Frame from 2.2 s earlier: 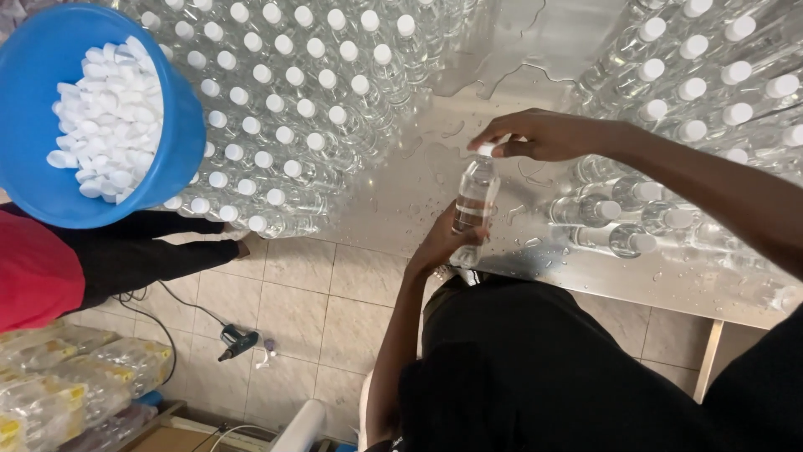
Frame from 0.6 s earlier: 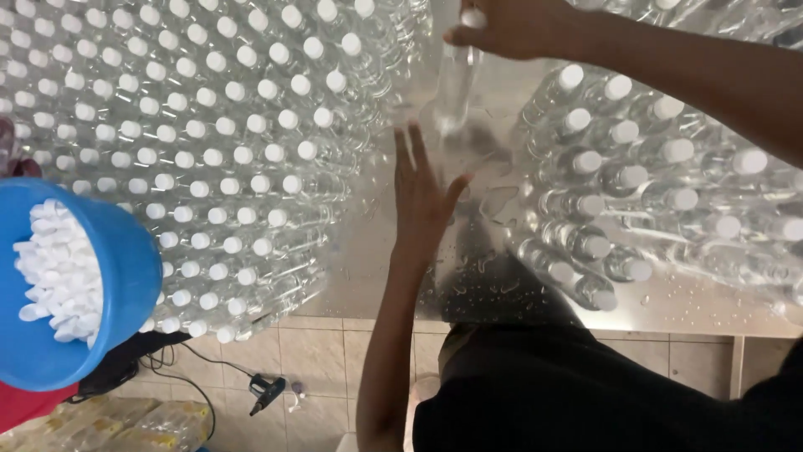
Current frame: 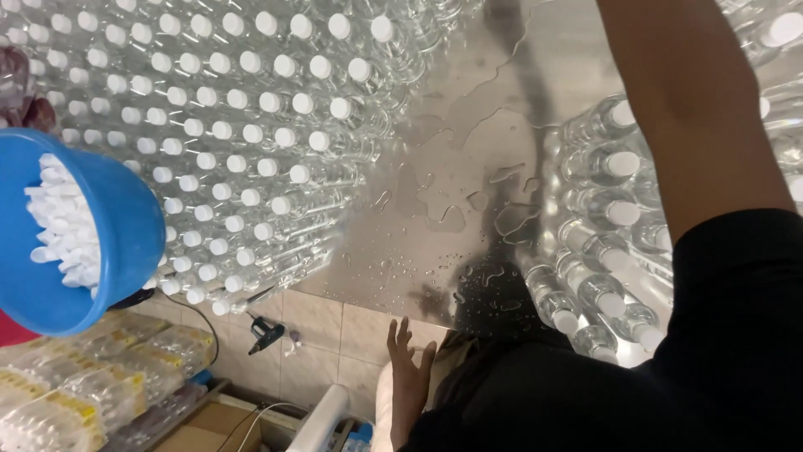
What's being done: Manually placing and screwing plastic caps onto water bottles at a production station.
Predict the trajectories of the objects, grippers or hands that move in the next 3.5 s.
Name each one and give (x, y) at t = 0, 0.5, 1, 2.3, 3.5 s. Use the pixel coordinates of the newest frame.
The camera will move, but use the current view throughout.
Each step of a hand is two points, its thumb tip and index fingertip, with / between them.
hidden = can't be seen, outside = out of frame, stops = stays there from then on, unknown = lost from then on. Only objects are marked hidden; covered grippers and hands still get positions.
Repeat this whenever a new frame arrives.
clear water bottle with white cap: (550, 299) hidden hidden (430, 307) (466, 327)
left hand: (433, 342)/(406, 317) (423, 349)/(404, 318) (415, 364)/(404, 321) (433, 381)/(431, 339) outside/(424, 424)

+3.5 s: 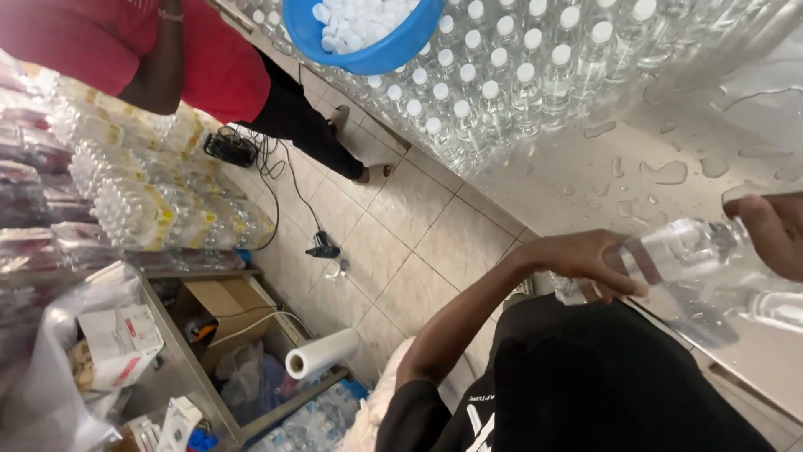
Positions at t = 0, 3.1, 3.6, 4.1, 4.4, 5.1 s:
left hand: (637, 288)/(650, 280) outside/(758, 236) (789, 301)/(748, 222) (757, 296)/(728, 220) (732, 290)/(707, 232) (659, 298)/(640, 268)

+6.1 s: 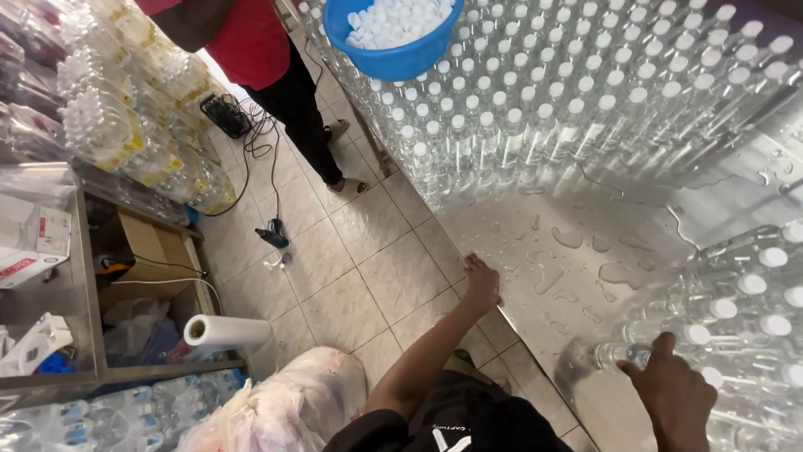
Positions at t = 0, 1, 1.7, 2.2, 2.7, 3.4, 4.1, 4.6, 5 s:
right hand: (619, 359)/(664, 351) (618, 347)/(666, 335) (617, 349)/(665, 337) (617, 349)/(662, 344) (618, 349)/(661, 346) (617, 348)/(662, 342) (616, 347)/(659, 341) (614, 346)/(661, 335) (620, 335)/(653, 335)

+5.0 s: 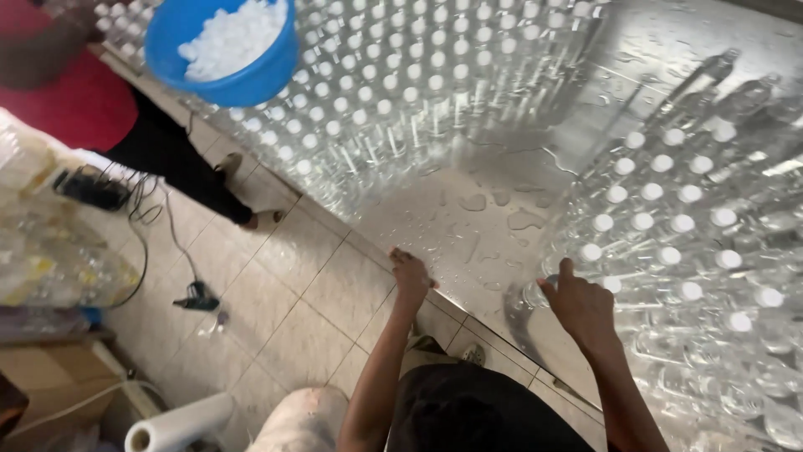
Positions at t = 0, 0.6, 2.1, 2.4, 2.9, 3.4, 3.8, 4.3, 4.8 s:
clear water bottle with white cap: (536, 293) (536, 293) (443, 259) (444, 261) (444, 255) (433, 271) (420, 284) (417, 293) (426, 296)
left hand: (438, 287)/(404, 255) (434, 286)/(402, 252) (453, 254)/(453, 252) (453, 252)/(451, 253) (448, 249)/(453, 245) (424, 275)/(441, 269) (394, 283)/(425, 285) (393, 290)/(413, 291) (409, 299)/(416, 284)
right hand: (541, 283)/(567, 272) (539, 284)/(563, 276) (500, 284)/(498, 281) (493, 294)/(493, 294) (468, 221)/(463, 203) (459, 224)/(451, 220) (454, 262)/(451, 237) (434, 237)/(453, 251) (448, 241)/(459, 266)

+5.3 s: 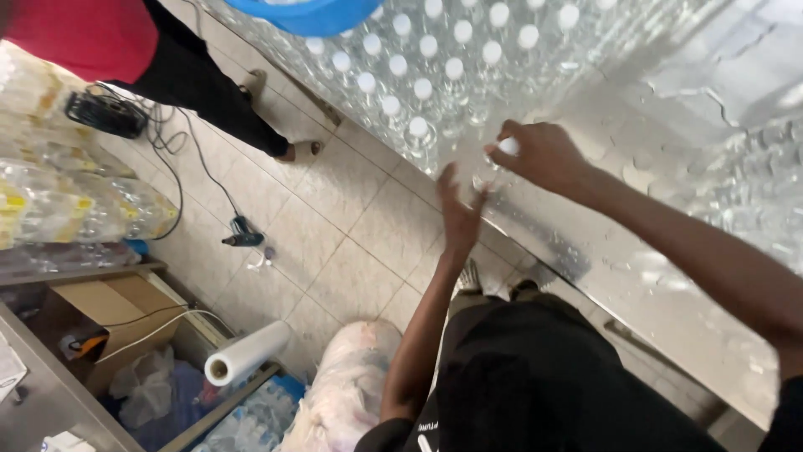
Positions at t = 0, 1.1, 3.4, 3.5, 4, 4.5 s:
clear water bottle with white cap: (489, 169) (447, 134) hidden hidden hidden hidden
left hand: (490, 187)/(451, 162) (433, 166)/(383, 147) (649, 194)/(603, 123) (631, 206)/(591, 138) (617, 260)/(603, 216) (698, 309)/(679, 223)
right hand: (489, 152)/(504, 142) (442, 138)/(447, 104) (420, 382)/(433, 349) (478, 350)/(481, 335) (776, 265)/(794, 256) (722, 258)/(718, 238)

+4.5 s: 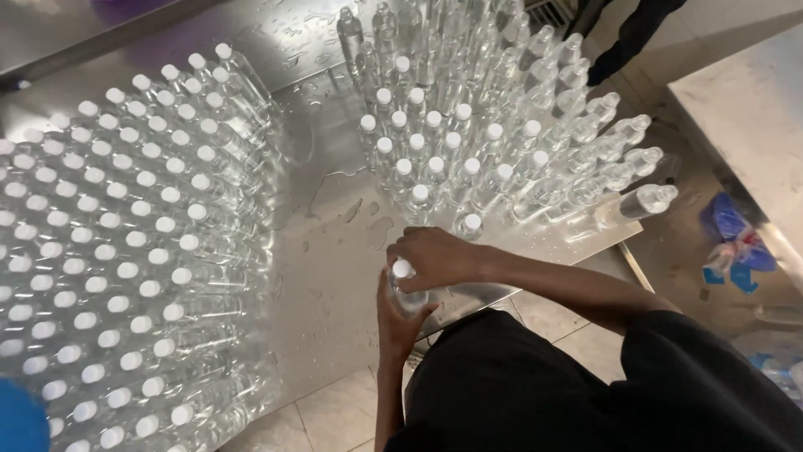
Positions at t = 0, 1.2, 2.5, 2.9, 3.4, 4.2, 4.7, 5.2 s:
clear water bottle with white cap: (406, 286) (339, 342) (283, 376) (210, 377) hidden hidden hidden hidden
clear water bottle with white cap: (420, 207) (420, 207) hidden hidden hidden (365, 287) (362, 300) (372, 313)
left hand: (441, 300)/(382, 266) (367, 349)/(356, 332) (314, 373)/(268, 381) (236, 425)/(241, 407) (284, 402)/(285, 383) (386, 308)/(370, 293) (367, 296)/(367, 291) (383, 332)/(373, 305)
right hand: (399, 280)/(391, 264) (331, 301)/(312, 302) (261, 377)/(269, 351) (183, 391)/(180, 367) (384, 186)/(405, 181) (348, 247)/(347, 230) (380, 257)/(375, 249) (353, 266)/(339, 268)

